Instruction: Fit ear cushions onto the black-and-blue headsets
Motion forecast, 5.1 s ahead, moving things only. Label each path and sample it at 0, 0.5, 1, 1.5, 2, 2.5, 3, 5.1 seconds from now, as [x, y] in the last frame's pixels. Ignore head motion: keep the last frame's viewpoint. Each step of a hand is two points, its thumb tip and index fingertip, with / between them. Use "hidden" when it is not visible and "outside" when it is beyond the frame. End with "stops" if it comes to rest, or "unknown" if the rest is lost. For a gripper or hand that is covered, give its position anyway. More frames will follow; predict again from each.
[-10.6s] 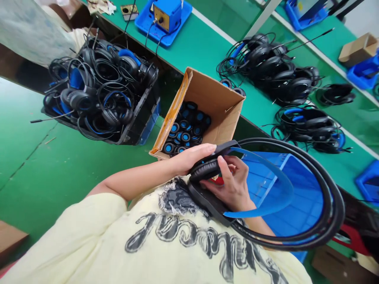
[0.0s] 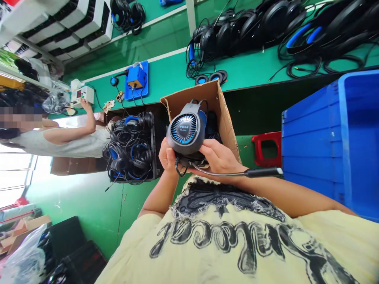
black-and-blue headset with boom microphone: [188, 133] [196, 140] [193, 141] [199, 141] [196, 139] [195, 138] [204, 141] [226, 116]
black ear cushion with blue center: hidden [194, 164] [194, 163] [190, 169] [185, 161] [184, 156] [186, 158] [216, 131]
right hand: [192, 167]/[192, 145] [192, 175]/[205, 166] [190, 178]/[198, 160] [183, 179]/[198, 170] [180, 174]/[193, 161] [178, 171]/[193, 157] [181, 169]/[194, 164] unknown

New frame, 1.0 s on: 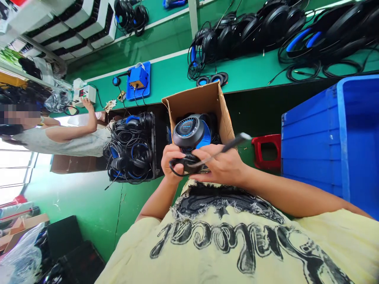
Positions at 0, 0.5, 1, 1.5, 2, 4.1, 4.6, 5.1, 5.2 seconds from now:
black-and-blue headset with boom microphone: [192, 140] [198, 140] [196, 138] [195, 137] [203, 141] [225, 117] [229, 116] [237, 122] [263, 138]
black ear cushion with blue center: [193, 162] [189, 168] [185, 160] [184, 155] [185, 157] [216, 131] [214, 134] [210, 147] [212, 148]
left hand: [180, 164]/[183, 158] [172, 179]/[176, 158] [170, 158]/[173, 153] unknown
right hand: [189, 177]/[197, 159] [182, 178]/[197, 169] [179, 172]/[193, 161] [178, 170]/[192, 156] [181, 168]/[193, 163] unknown

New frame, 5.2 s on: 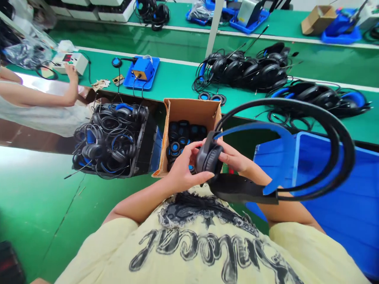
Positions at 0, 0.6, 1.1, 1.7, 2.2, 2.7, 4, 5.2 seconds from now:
black-and-blue headset with boom microphone: [261, 162] [210, 182] [183, 148] [185, 129] [153, 126] [145, 128] [191, 129] [198, 131]
black ear cushion with blue center: [213, 160] [193, 160] [187, 149] [179, 136] [167, 136] [164, 140] [203, 142] [203, 142]
left hand: [213, 175]/[204, 144] [196, 153]/[197, 149] unknown
right hand: [217, 153]/[203, 146] [201, 153]/[196, 148] [191, 152]/[187, 141] [180, 135]/[181, 135] [194, 141]/[194, 143] [176, 156]/[176, 154] [193, 163]/[182, 158] [183, 170]/[186, 139]

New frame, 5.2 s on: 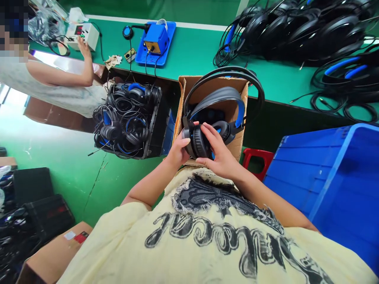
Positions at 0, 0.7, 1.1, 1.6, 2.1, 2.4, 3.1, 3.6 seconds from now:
black ear cushion with blue center: [201, 143] [202, 141] [200, 140] [201, 140] [203, 140] [202, 140] [204, 135] [204, 136]
left hand: [190, 139]/[198, 124] [190, 138]/[198, 126] [191, 136]/[200, 126] [192, 131]/[198, 132] [194, 133]/[200, 130] [193, 131]/[200, 130] [192, 120]/[201, 126] [206, 147]/[199, 125]
right hand: [195, 161]/[201, 126] [196, 160]/[203, 125] [202, 153]/[200, 125] [202, 149]/[201, 124] [203, 148]/[202, 125] [201, 149]/[201, 124] [206, 140]/[200, 120] [199, 151]/[202, 125]

